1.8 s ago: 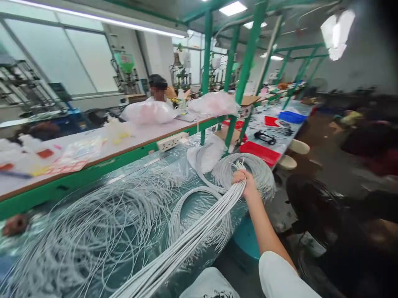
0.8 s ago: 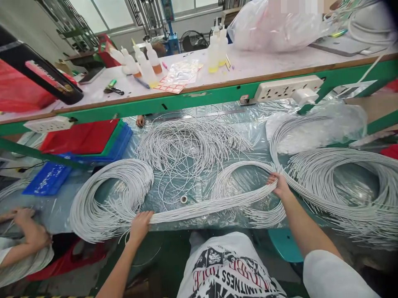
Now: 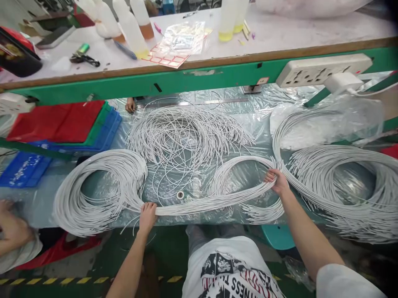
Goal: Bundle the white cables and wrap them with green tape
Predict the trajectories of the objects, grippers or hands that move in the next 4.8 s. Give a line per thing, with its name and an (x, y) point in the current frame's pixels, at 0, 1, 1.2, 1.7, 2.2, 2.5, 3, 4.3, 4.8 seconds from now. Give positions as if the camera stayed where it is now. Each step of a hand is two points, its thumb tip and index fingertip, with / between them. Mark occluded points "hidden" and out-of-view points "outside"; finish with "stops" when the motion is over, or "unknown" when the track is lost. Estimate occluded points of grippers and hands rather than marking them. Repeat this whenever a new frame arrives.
bundle of long white cables: (190, 208) (238, 266) outside stops
green tape roll: (180, 196) (180, 196) (180, 196) (181, 193) (223, 198) (243, 212) (233, 215) (247, 231) (252, 230)
left hand: (154, 213)/(157, 208) (158, 208)/(162, 196) (174, 201)/(171, 188) (185, 195)/(183, 188) (214, 207)/(220, 193) (233, 226)/(235, 200) (226, 206)/(232, 202) (236, 219)/(242, 211) (237, 225)/(245, 216)
right hand: (268, 169)/(277, 175) (266, 169)/(273, 171) (256, 187)/(256, 188) (240, 233)/(242, 238) (234, 199)/(221, 199) (254, 213)/(243, 191) (239, 226)/(234, 196) (243, 245)/(241, 207) (245, 242)/(246, 207)

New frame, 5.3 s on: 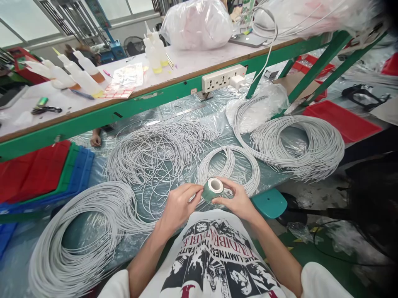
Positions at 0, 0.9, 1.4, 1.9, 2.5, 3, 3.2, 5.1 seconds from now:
green tape roll: (213, 190) (220, 185) (224, 185) (222, 188) (215, 180) (211, 178) stops
left hand: (200, 193)/(205, 189) (206, 191)/(207, 184) (211, 192)/(215, 185) (209, 190)/(216, 179) (205, 179)/(206, 181) (198, 175)/(203, 180) (199, 176)/(203, 180) unknown
right hand: (211, 200)/(211, 178) (218, 196)/(218, 175) (218, 197)/(220, 173) (216, 194)/(216, 174) (209, 191)/(211, 169) (204, 189)/(207, 167) (203, 189)/(207, 168) (205, 189)/(212, 166)

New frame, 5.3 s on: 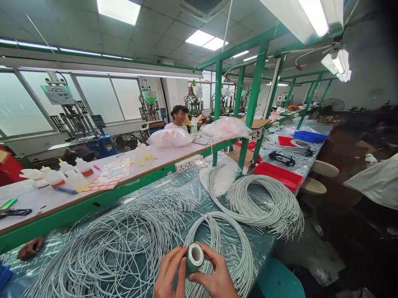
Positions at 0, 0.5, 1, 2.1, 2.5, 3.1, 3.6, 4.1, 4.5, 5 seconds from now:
green tape roll: (195, 257) (200, 264) (201, 267) (202, 257) (200, 260) (201, 257) (199, 261) (202, 260) (210, 268) (210, 268)
left hand: (183, 261)/(186, 250) (189, 261)/(191, 263) (189, 262)/(193, 273) (193, 259)/(193, 256) (189, 258)/(192, 261) (190, 258)/(192, 256) unknown
right hand: (190, 280)/(193, 244) (199, 286)/(199, 249) (200, 289)/(200, 250) (199, 275)/(200, 243) (196, 281)/(197, 247) (194, 281)/(199, 243) (194, 287)/(201, 245) (195, 284)/(199, 248) (205, 290)/(203, 251) (207, 287)/(203, 253)

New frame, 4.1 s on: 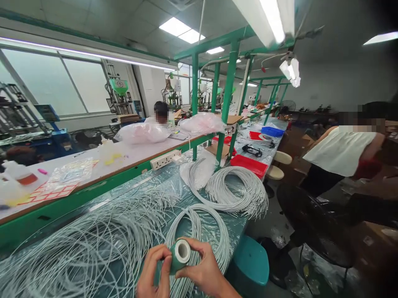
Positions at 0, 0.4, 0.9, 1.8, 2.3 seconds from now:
green tape roll: (180, 254) (188, 261) (188, 261) (188, 258) (186, 258)
left hand: (168, 256)/(170, 257) (175, 265)/(178, 259) (172, 274)/(177, 265) (172, 265)/(178, 265) (171, 268)/(177, 268)
right hand: (174, 279)/(178, 243) (184, 282)/(182, 245) (186, 279)/(182, 247) stops

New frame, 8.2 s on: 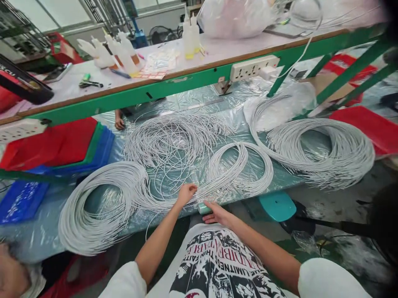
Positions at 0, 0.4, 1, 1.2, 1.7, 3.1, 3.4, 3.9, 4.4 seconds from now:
green tape roll: (205, 209) (202, 212) (200, 210) (201, 210) (200, 209) (214, 205) (213, 207) (208, 205) (211, 207)
left hand: (196, 190)/(198, 189) (193, 189)/(195, 189) (194, 189)/(196, 189) (194, 189)/(195, 189) (194, 193)/(196, 193) (206, 184)/(205, 186) (204, 186)/(203, 187) stops
right hand: (203, 200)/(207, 200) (200, 204)/(201, 210) (199, 202)/(204, 205) (199, 202)/(205, 205) (198, 200)/(203, 207) (210, 198)/(214, 203) (209, 199)/(213, 206) (205, 196)/(208, 203) (207, 198)/(211, 206)

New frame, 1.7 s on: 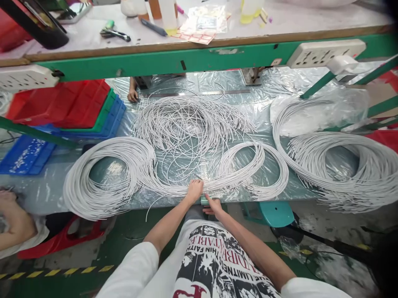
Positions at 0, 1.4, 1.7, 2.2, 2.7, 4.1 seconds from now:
green tape roll: (205, 201) (221, 201) (220, 203) (214, 199) stops
left hand: (202, 184)/(203, 185) (217, 179)/(216, 180) (214, 180)/(213, 181) (209, 177)/(211, 178) stops
right hand: (205, 192)/(208, 199) (220, 193)/(221, 198) (218, 194)/(219, 201) (213, 190)/(213, 197) stops

